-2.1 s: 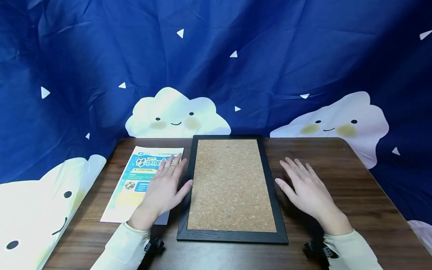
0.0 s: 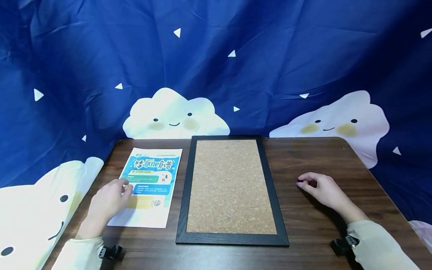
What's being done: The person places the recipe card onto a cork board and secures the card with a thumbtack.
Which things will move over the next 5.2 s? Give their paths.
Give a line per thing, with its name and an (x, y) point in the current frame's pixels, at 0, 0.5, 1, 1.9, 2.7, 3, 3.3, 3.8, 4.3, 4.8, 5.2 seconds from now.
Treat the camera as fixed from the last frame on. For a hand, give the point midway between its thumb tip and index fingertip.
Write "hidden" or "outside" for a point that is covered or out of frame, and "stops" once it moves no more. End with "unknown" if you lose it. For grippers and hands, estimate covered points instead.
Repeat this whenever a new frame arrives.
colorful printed recipe sheet: (142, 186) (142, 186) (143, 186) (147, 183) (145, 175) (154, 173) (166, 170) (183, 170) (203, 172) (218, 175) (225, 178)
small purple thumbtack: (297, 184) hidden hidden (301, 184) (297, 181) (295, 179) (293, 178) (285, 174) (273, 170) (265, 166) (258, 163)
left hand: (135, 185) (124, 187) (124, 190) (122, 184) (122, 178) (131, 176) (143, 173) (161, 173) (179, 175) (194, 177) (202, 178)
right hand: (303, 182) (301, 183) (302, 185) (305, 184) (304, 180) (302, 178) (298, 174) (289, 171) (279, 168) (271, 165) (263, 161)

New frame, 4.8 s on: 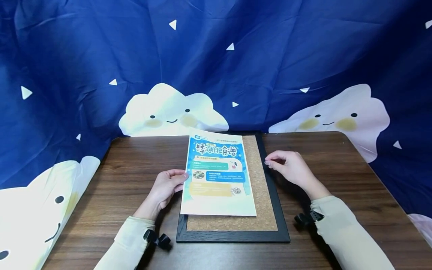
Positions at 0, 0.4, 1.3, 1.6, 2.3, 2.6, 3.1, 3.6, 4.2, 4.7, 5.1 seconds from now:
colorful printed recipe sheet: (217, 173) (226, 176) stops
small purple thumbtack: (265, 163) (258, 160) (237, 149) (233, 147) (228, 144) stops
left hand: (193, 174) (201, 176) (205, 175) stops
right hand: (271, 161) (263, 157) (242, 148) (238, 145) (233, 141) (233, 141) (232, 141) (233, 142) stops

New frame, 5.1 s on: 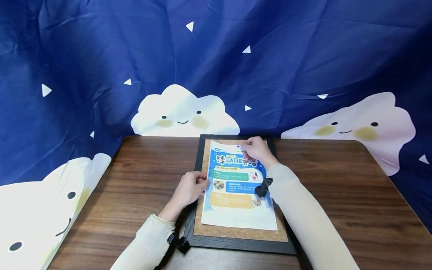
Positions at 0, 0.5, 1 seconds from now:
right hand: (247, 147) (249, 152) (255, 156)

